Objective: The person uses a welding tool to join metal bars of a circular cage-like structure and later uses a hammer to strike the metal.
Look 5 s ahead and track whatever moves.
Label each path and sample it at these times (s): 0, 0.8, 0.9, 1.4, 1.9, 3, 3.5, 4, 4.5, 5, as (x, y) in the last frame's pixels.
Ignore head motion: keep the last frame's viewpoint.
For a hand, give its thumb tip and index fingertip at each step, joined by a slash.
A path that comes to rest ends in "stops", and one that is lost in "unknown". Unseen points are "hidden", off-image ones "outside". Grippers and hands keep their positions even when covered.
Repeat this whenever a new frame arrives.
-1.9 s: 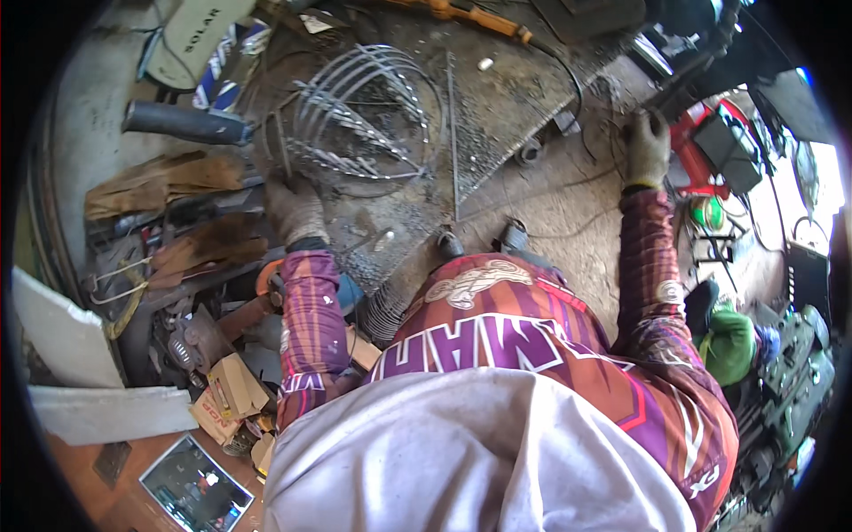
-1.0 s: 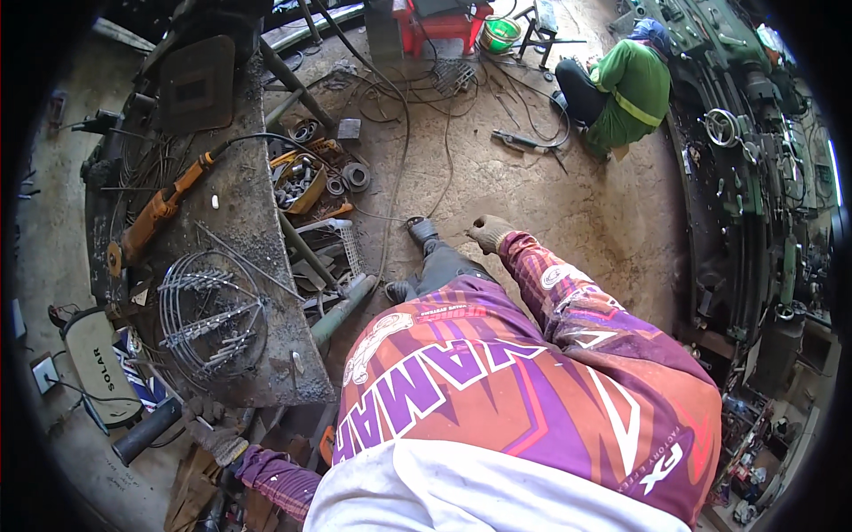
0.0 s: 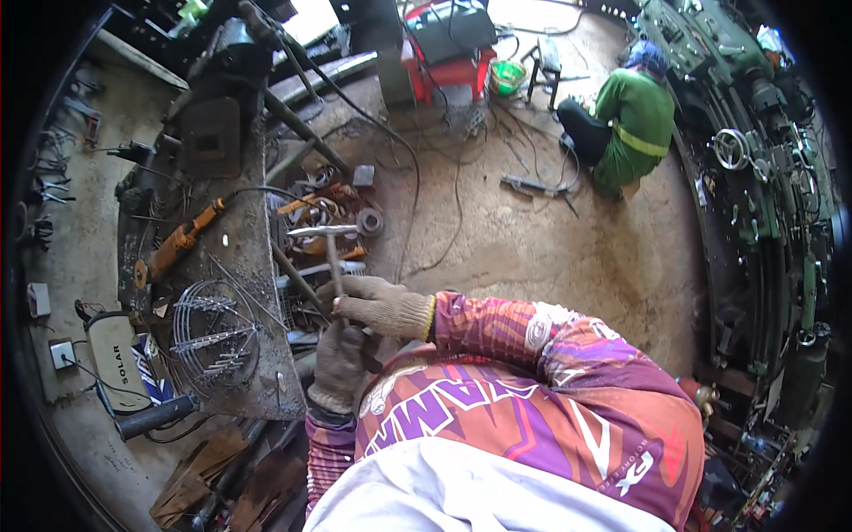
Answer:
T-shaped chipping hammer: (334, 263) (461, 266) (458, 270) (442, 257) (313, 298) (296, 363) (285, 371) (276, 387) (268, 388) (279, 388)
left hand: (354, 329)/(360, 319) (299, 364)/(291, 358) (293, 366)/(287, 360) (304, 366)/(296, 359) (278, 395)/(276, 385) (217, 379)/(210, 372) (219, 378)/(214, 371) (226, 380)/(224, 369) stops
right hand: (336, 305)/(325, 300) (459, 280)/(460, 288) (456, 283)/(458, 292) (447, 266)/(449, 269) (343, 318)/(337, 301) (329, 391)/(331, 372) (318, 392)/(318, 375) (304, 413)/(310, 393) (294, 416)/(301, 391) (301, 412)/(311, 388)

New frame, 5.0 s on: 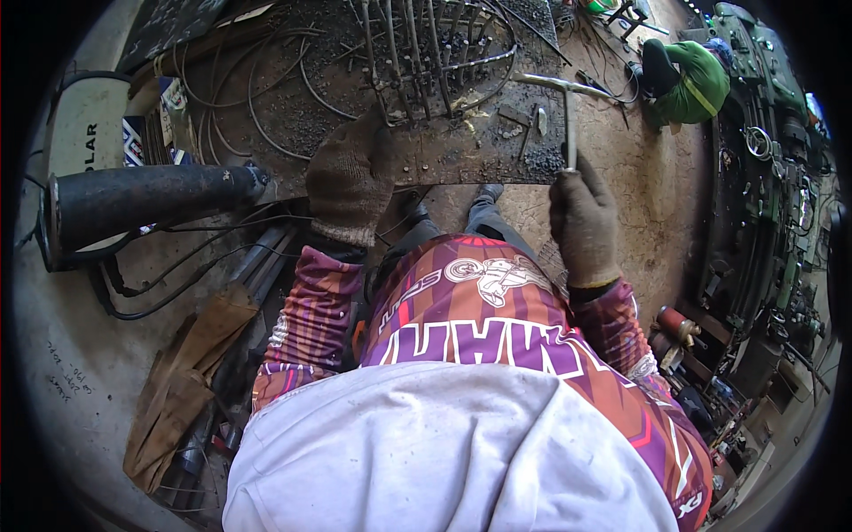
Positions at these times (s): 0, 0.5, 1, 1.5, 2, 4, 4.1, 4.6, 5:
T-shaped chipping hammer: (570, 122) (555, 122) (559, 122) (514, 144) (514, 144) (284, 86) (270, 83) (294, 93) (298, 94)
round metal bar cage: (433, 56) (433, 52) (432, 48) (433, 54) (432, 45) (425, 30) stops
left hand: (386, 131)/(382, 107) (380, 132)/(373, 115) (382, 134)/(379, 108) (380, 134)/(377, 105) (381, 134)/(379, 110) (334, 135)/(344, 140) (305, 117)/(304, 132) (326, 127)/(311, 134) (327, 124)/(310, 124)
right hand: (563, 173)/(558, 149) (557, 176)/(551, 152) (568, 174)/(558, 150) (534, 206)/(521, 176) (533, 209)/(522, 177) (449, 176)/(447, 102) (502, 161)/(506, 105) (517, 150)/(524, 117) (510, 156)/(516, 123)

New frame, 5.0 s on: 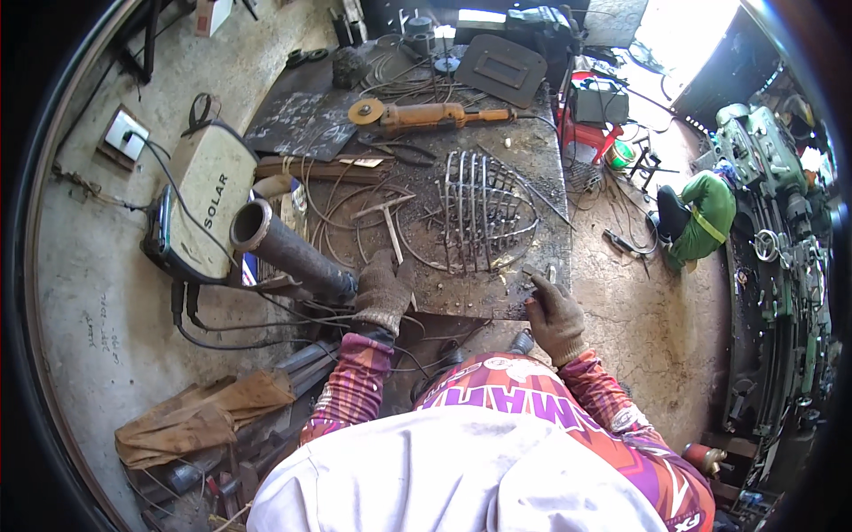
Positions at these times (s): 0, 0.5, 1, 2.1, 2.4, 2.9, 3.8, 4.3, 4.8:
T-shaped chipping hammer: (393, 234) (450, 243) (450, 243) hidden hidden hidden hidden hidden hidden
left hand: (408, 262)/(395, 259) (538, 310)/(538, 288) (592, 294)/(586, 280) (696, 292)/(691, 289) (702, 240)/(701, 242) (702, 196)/(704, 199) (794, 189)/(794, 191) (667, 215)/(660, 212) (630, 203)/(620, 225)
right hand: (532, 301)/(537, 277) (569, 310)/(566, 294) (608, 388)/(603, 395) (681, 292)/(678, 267) (686, 247)/(676, 231) (735, 224)/(724, 207) (673, 302)/(667, 303) (685, 221)/(678, 234) (680, 201)/(667, 203)

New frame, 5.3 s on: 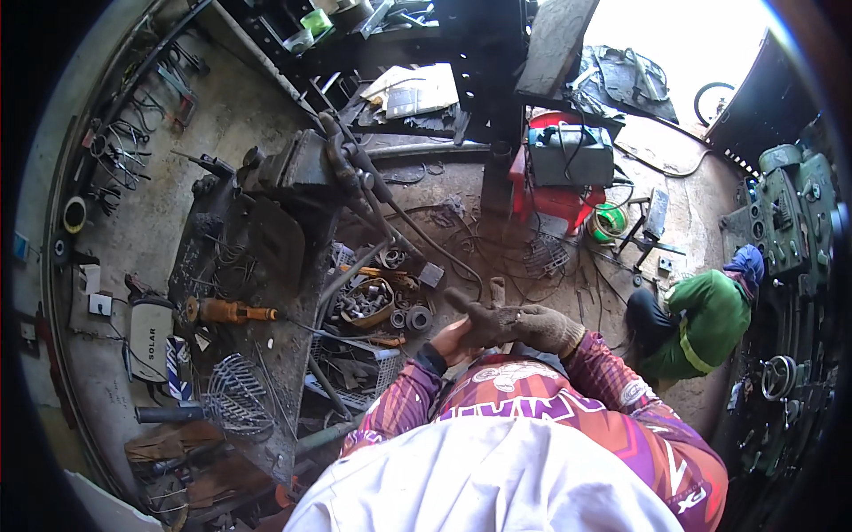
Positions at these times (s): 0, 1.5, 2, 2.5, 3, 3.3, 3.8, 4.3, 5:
round-headed steel hammer: hidden (406, 6) (405, 120) (416, 404) (385, 495) (340, 515) outside outside (226, 479)
left hand: (465, 317)/(487, 319) (488, 424)/(478, 434) (476, 406)/(466, 417) (439, 464)/(432, 455) (419, 510)/(414, 515) (384, 510)/(379, 507) (311, 522)/(306, 516) (275, 508)/(269, 500) (208, 452)/(209, 441)
right hand: (513, 320)/(493, 322) (417, 22)/(415, 26) (530, 59)/(520, 49) (435, 430)/(419, 416) (405, 504)/(391, 496) (357, 525)/(347, 518) outside outside/(278, 527) (233, 487)/(227, 475)

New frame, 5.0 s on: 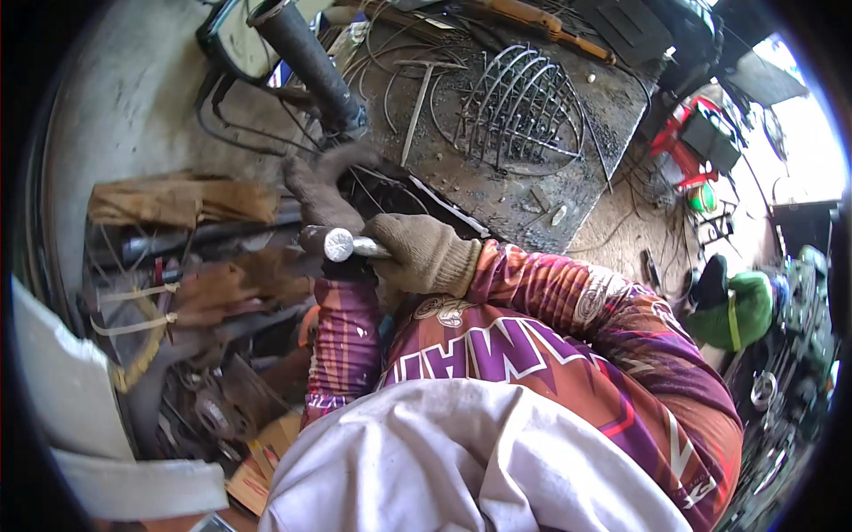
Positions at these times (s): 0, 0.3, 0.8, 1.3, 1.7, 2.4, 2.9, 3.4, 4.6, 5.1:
round-headed steel hammer: (362, 247) (335, 202) (364, 205) (371, 205) (364, 208) (368, 222) (459, 247) (500, 231) (485, 212) (481, 206)
round metal bar cage: (522, 109) (522, 109) (522, 109) (522, 109) (522, 109) (522, 109) (522, 109) (520, 115) (499, 125) (498, 125)
left hand: (306, 198)/(326, 174) (341, 200)/(363, 195) (386, 204)/(406, 207) (395, 204)/(413, 209) (392, 202)/(410, 208) (403, 192)/(417, 200) (377, 185)/(380, 183) (448, 130)/(451, 120) (462, 150)/(471, 144) (457, 152)/(468, 149)
right hand: (375, 268)/(367, 239) (339, 232)/(361, 209) (355, 236)/(380, 222) (363, 239)/(389, 224) (356, 242)/(374, 232) (374, 252)/(386, 236) (443, 265)/(461, 247) (490, 246)/(487, 248) (480, 220)/(468, 212) (475, 216)/(462, 211)

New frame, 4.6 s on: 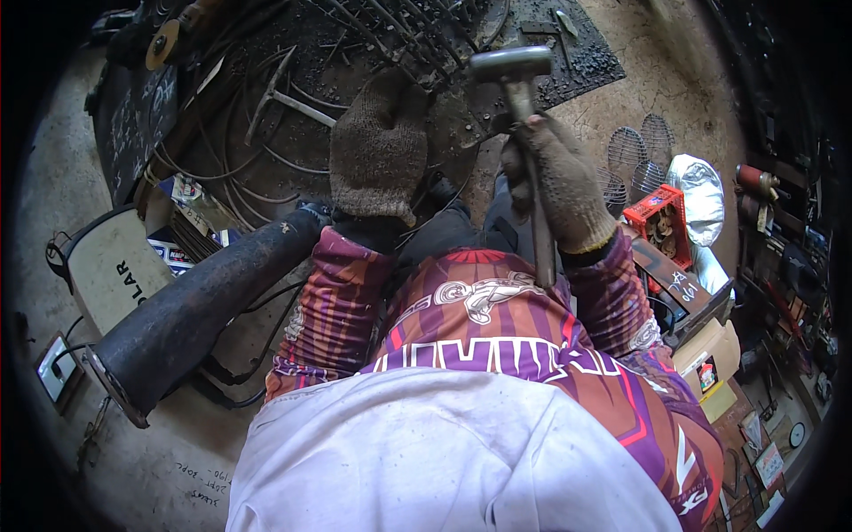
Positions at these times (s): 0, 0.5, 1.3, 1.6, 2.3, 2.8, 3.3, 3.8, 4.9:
round-headed steel hammer: (520, 104) (511, 105) (515, 111) (561, 98) (539, 109) (551, 104) (578, 96) (532, 104) (544, 105)
round metal bar cage: (406, 29) (404, 31) (406, 31) (408, 33) (403, 35) (404, 34) (410, 30) (409, 28) (390, 10)
left hand: (422, 92)/(412, 78) (418, 100)/(417, 84) (421, 94)/(414, 84) (425, 93)/(418, 84) (420, 95)/(414, 86) (421, 101)/(420, 87) (425, 100)/(424, 88) (425, 106)/(429, 93) (374, 148)/(316, 122)
right hand: (535, 116)/(506, 123) (526, 120)/(503, 130) (525, 122)/(499, 131) (543, 115)/(516, 123) (534, 129)/(514, 142) (548, 122)/(524, 135) (553, 118)/(528, 131) (544, 116)/(517, 137) (544, 141)/(535, 125)

